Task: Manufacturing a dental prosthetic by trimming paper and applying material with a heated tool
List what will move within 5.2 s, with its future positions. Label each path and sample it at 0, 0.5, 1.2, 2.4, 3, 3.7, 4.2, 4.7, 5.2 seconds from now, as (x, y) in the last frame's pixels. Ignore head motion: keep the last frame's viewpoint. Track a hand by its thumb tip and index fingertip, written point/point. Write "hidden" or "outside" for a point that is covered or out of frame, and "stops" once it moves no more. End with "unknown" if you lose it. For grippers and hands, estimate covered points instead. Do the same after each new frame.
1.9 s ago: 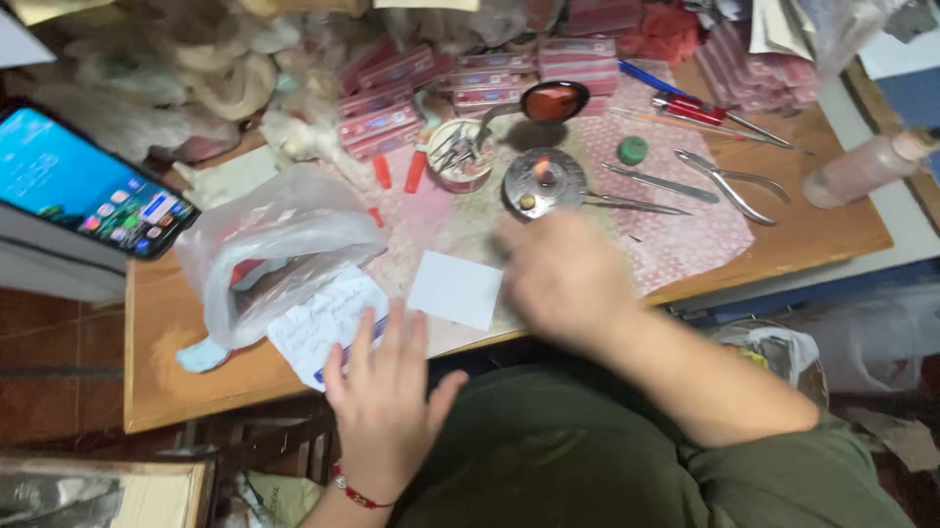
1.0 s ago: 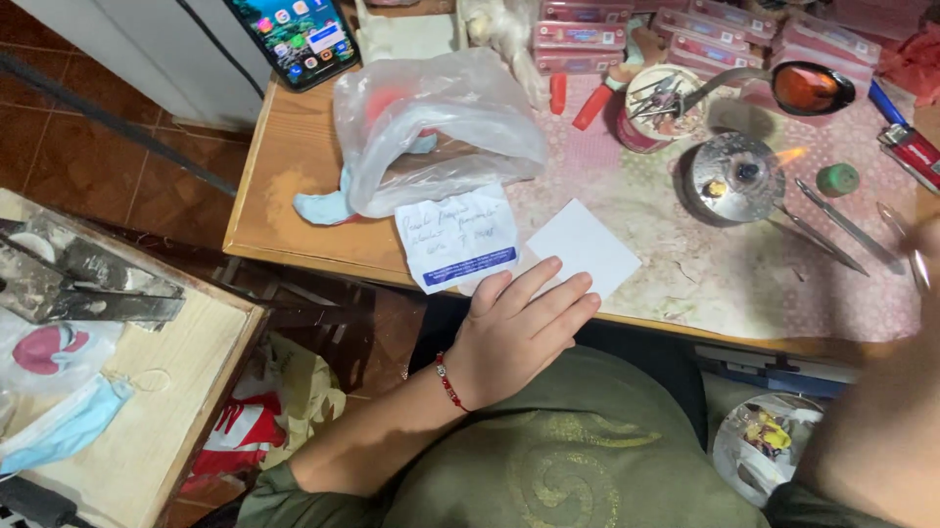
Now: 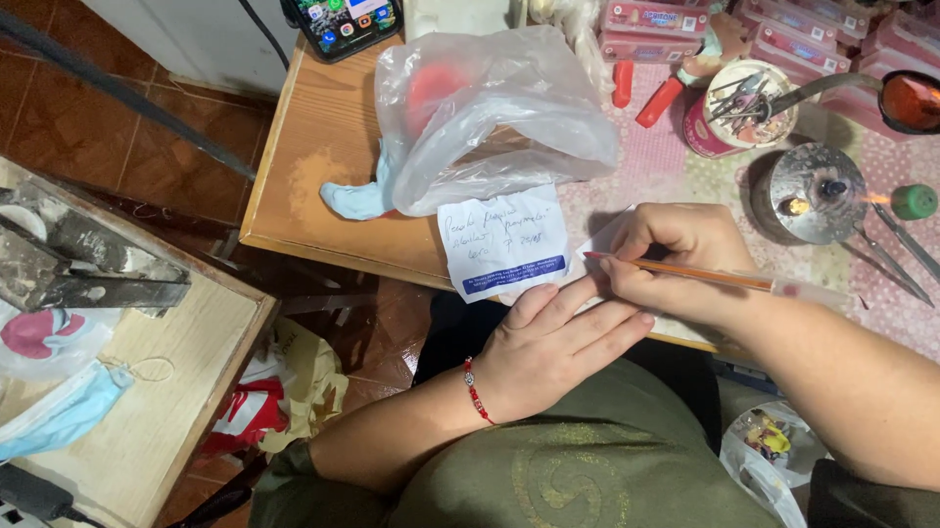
orange pen with clear cap: (712, 276) (718, 276) (720, 277) (723, 275) (727, 285) (738, 280) (732, 278) (738, 276) (740, 276)
right hand: (602, 260)/(622, 265) (608, 255)/(630, 263) (612, 248)/(637, 260) (624, 237)/(645, 247) (611, 247)/(634, 262) (618, 260)/(634, 274) (620, 261)/(630, 273) (629, 258)/(633, 271) (634, 255)/(638, 270)

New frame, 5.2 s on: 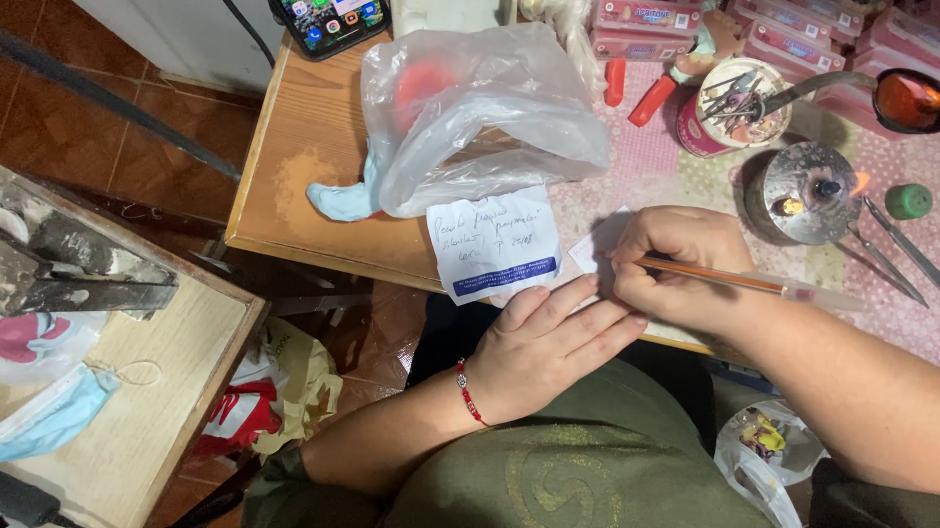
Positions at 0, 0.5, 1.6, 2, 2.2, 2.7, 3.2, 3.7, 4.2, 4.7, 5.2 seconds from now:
small white note paper: (596, 248) (597, 249) (608, 256) (608, 255) (610, 255) (614, 256) (614, 256) (627, 257) (611, 248) stops
orange pen with clear cap: (731, 280) (735, 278) (748, 269) (751, 268) (748, 268) (756, 264) (754, 263) (815, 263) (734, 288) stops
right hand: (626, 257)/(630, 272) (630, 256)/(635, 267) (636, 247)/(643, 255) (640, 247)/(645, 254) (640, 245)/(645, 252) (644, 239)/(649, 245) (645, 235)/(651, 242) (669, 217)/(675, 230) (618, 273)/(637, 290) stops

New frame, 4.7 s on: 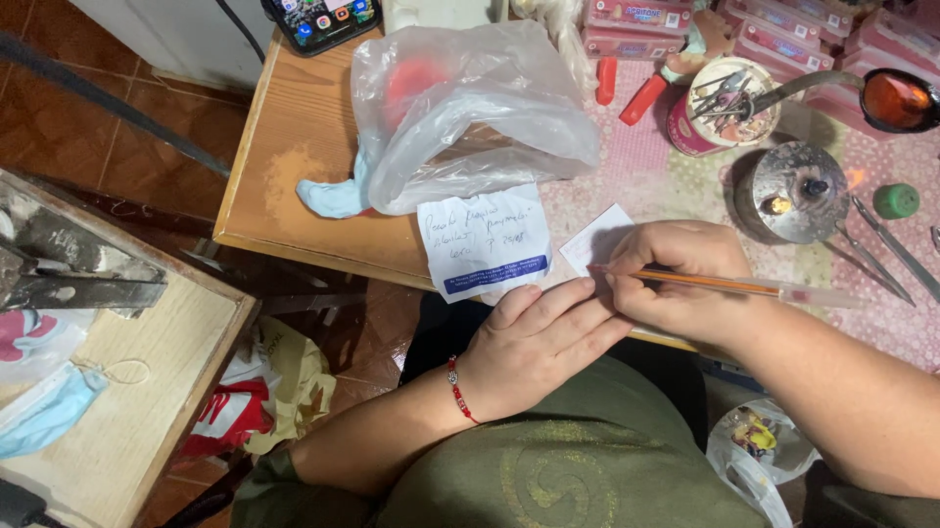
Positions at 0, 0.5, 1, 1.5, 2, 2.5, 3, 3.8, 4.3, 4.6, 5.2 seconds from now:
orange pen with clear cap: (726, 285) (728, 289) (726, 288) (729, 284) (741, 280) (745, 277) (752, 271) (758, 271) (731, 301) (729, 298) (747, 291)
left hand: (583, 334)/(632, 312) (583, 334)/(633, 311) (584, 334)/(635, 311) (585, 335)/(633, 313) (593, 333)/(637, 314) (597, 333)/(637, 312) (594, 328)/(637, 310) (598, 328)/(635, 311) (610, 334)/(624, 325) stops
right hand: (610, 270)/(625, 284) (612, 270)/(625, 286) (611, 266)/(624, 281) (620, 261)/(630, 268) (627, 253)/(639, 264) (632, 250)/(643, 259) (637, 242)/(648, 255) (648, 237)/(655, 246) (602, 287)/(625, 302) (604, 285)/(630, 301) (614, 276)/(635, 293)

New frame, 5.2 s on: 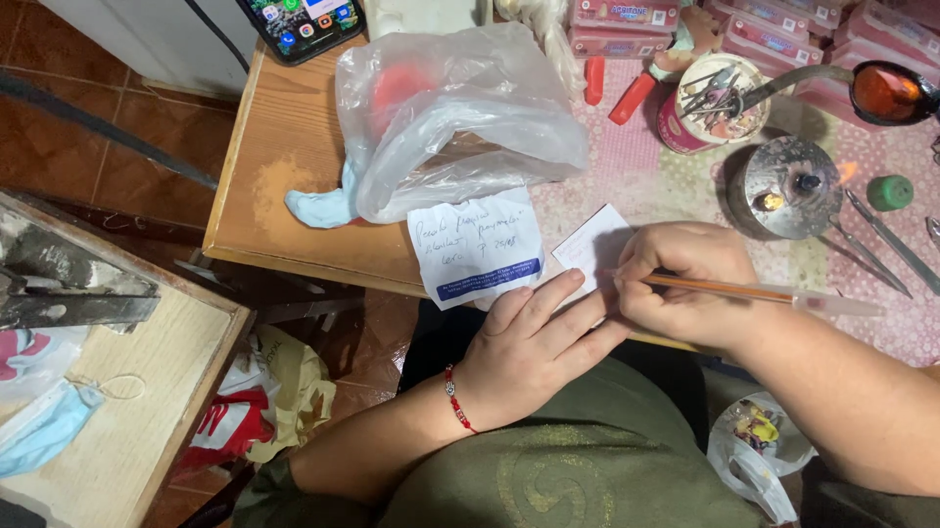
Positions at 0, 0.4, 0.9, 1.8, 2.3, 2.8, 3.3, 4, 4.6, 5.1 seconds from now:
small white note paper: (595, 248) (595, 248) (595, 249) (602, 250) (602, 252) (604, 252) (604, 252) (605, 255) (607, 256) (665, 272)
orange pen with clear cap: (742, 292) (735, 294) (740, 291) (763, 268) (754, 273) (756, 272) (759, 272) (761, 269) (758, 266) (904, 341)
left hand: (604, 337)/(627, 320) (602, 337)/(630, 317) (603, 336)/(629, 316) (599, 335)/(627, 319) (602, 335)/(627, 319) (603, 336)/(628, 319) (603, 335)/(628, 321) (603, 336)/(626, 320) (604, 335)/(628, 321) (658, 349)/(678, 290)
right hand: (609, 279)/(630, 296) (609, 278)/(631, 295) (612, 270)/(634, 290) (642, 255)/(635, 261) (635, 254)/(633, 264) (642, 254)/(635, 260) (647, 252)/(640, 259) (651, 253)/(641, 250) (654, 248)/(646, 246) (818, 287)/(802, 264)

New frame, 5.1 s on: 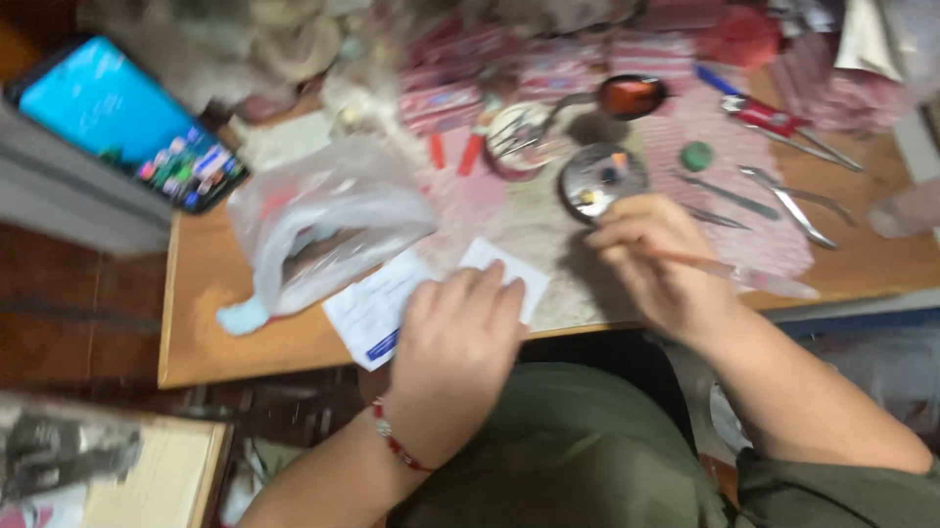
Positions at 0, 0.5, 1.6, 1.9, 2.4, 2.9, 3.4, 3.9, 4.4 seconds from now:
small white note paper: (507, 276) (512, 294) (605, 403) (603, 407) (640, 373) (708, 348) (594, 325) (561, 312) (515, 331)
orange pen with clear cap: (712, 267) (741, 147) stops
black-handled scissors: hidden hidden hidden hidden outside (669, 415) (559, 389) (541, 374) (634, 382)
left hand: (529, 338)/(516, 287) (485, 296)/(502, 258) (585, 415)/(608, 396) (580, 424)/(604, 402) (644, 399)/(652, 366) (681, 380)/(704, 352) (565, 378)/(603, 310) (545, 395)/(554, 293) (503, 362)/(516, 284)
right hand: (615, 249)/(601, 236) (816, 169)/(814, 150) (902, 102)/(903, 90) (924, 89)/(928, 77) outside (788, 498)/(753, 484) (577, 414)/(591, 402) (559, 382)/(563, 355) (653, 426)/(635, 379)

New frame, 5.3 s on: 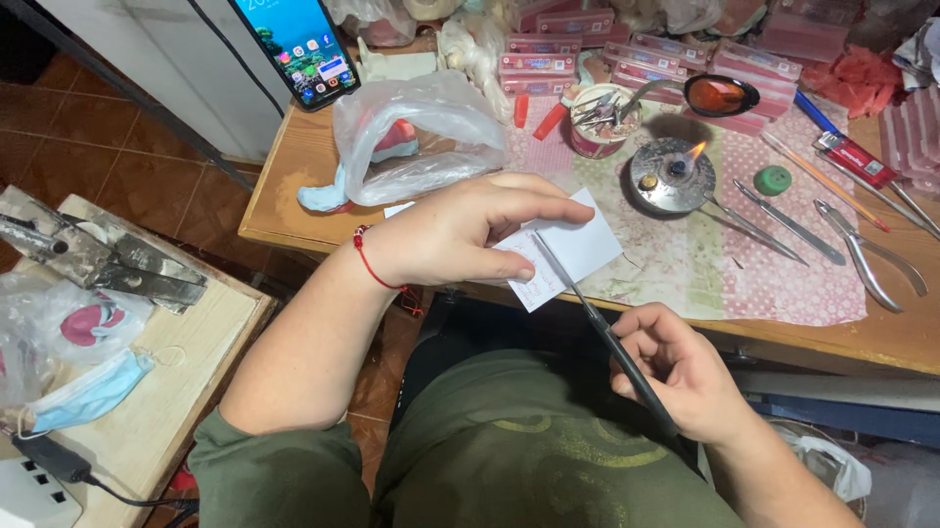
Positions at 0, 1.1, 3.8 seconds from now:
small white note paper: (558, 249) (499, 110) (416, 142)
black-handled scissors: (602, 330) (731, 322) hidden
left hand: (538, 272)/(586, 216) (486, 109)/(544, 45) (410, 173)/(393, 139)
right hand: (614, 385)/(617, 340) (720, 371)/(743, 332) (862, 313)/(846, 296)

